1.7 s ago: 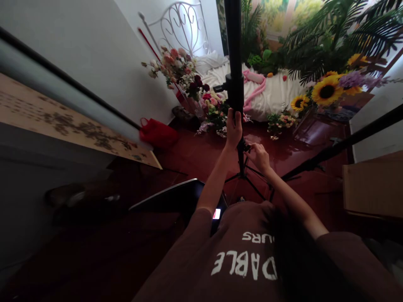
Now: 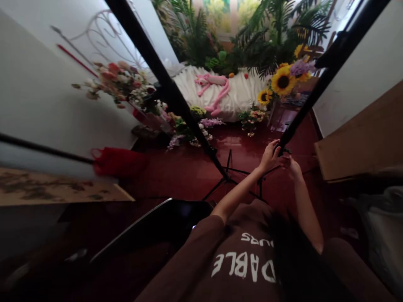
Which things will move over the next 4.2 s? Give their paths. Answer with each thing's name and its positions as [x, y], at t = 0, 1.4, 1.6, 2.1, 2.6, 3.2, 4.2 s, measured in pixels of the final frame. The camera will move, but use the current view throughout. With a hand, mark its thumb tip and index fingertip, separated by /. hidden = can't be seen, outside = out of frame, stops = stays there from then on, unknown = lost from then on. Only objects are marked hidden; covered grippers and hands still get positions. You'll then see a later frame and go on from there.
left hand: [279, 147]/[279, 140] [283, 145]/[281, 142] [288, 138]/[287, 135] [299, 123]/[299, 120] [299, 123]/[299, 118] [276, 149]/[277, 146] [200, 139]/[209, 142]
right hand: [288, 154]/[282, 158] [287, 156]/[286, 151] [289, 156]/[286, 152] [291, 148]/[291, 152] [289, 151]/[289, 147] [289, 152]/[291, 149] [220, 148]/[217, 156]

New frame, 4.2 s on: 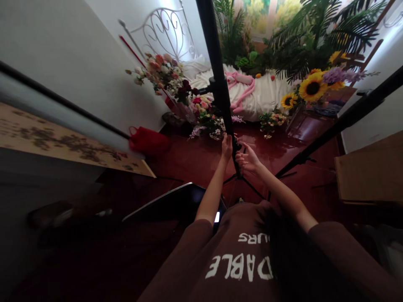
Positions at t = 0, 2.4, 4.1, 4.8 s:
right hand: [244, 145]/[241, 152] [237, 146]/[242, 137] [318, 159]/[311, 162] [310, 163]/[313, 159]

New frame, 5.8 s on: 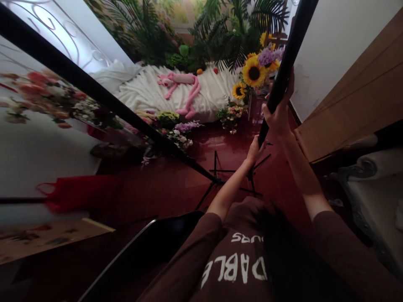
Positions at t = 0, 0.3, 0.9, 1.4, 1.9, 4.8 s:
black telescopic light stand: [264, 128] [265, 128] [264, 133] [265, 132] [264, 132] [259, 135]
left hand: [266, 141]/[263, 138] [267, 143]/[262, 134] [264, 143]/[261, 137] [264, 142]/[262, 138] [265, 143]/[261, 138] [174, 150]/[176, 146]
right hand: [260, 104]/[263, 87] [256, 122]/[263, 107] [264, 142]/[269, 124] [272, 140]/[270, 135] [269, 137]/[267, 136] [194, 171]/[193, 169]

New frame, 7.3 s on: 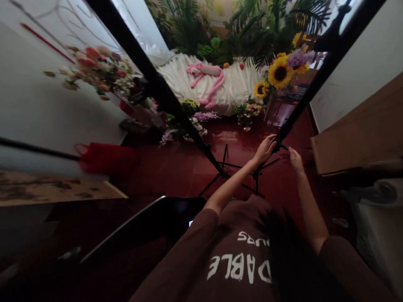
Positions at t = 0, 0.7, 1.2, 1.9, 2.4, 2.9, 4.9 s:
left hand: [275, 142]/[276, 136] [277, 143]/[278, 138] [278, 143]/[278, 138] [278, 144]/[277, 137] [279, 143]/[278, 138] [279, 144]/[278, 139] [185, 145]/[189, 141]
right hand: [288, 146]/[284, 150] [284, 150]/[286, 146] [290, 144]/[288, 143] [281, 121]/[288, 113] [286, 113]/[299, 101] [287, 153]/[287, 143] [253, 162]/[252, 161]

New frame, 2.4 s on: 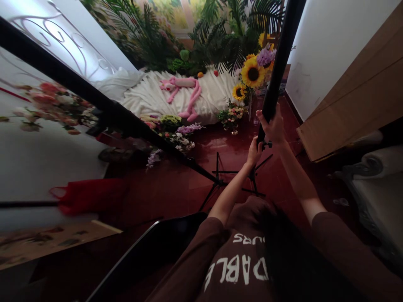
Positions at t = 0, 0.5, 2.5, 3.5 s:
left hand: [261, 141]/[261, 136] [261, 142]/[261, 137] [166, 164]/[170, 159] [176, 154]/[181, 151]
right hand: [257, 113]/[268, 98] [271, 149]/[269, 139] [242, 164]/[240, 164] [185, 163]/[196, 161]

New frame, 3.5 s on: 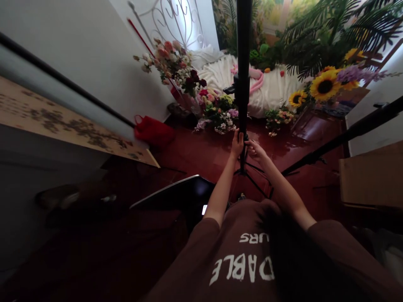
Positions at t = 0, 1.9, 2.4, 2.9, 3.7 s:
right hand: [245, 141]/[253, 144] [247, 145]/[251, 129] [249, 142]/[250, 139] [256, 145]/[251, 141] [324, 166]/[320, 166]

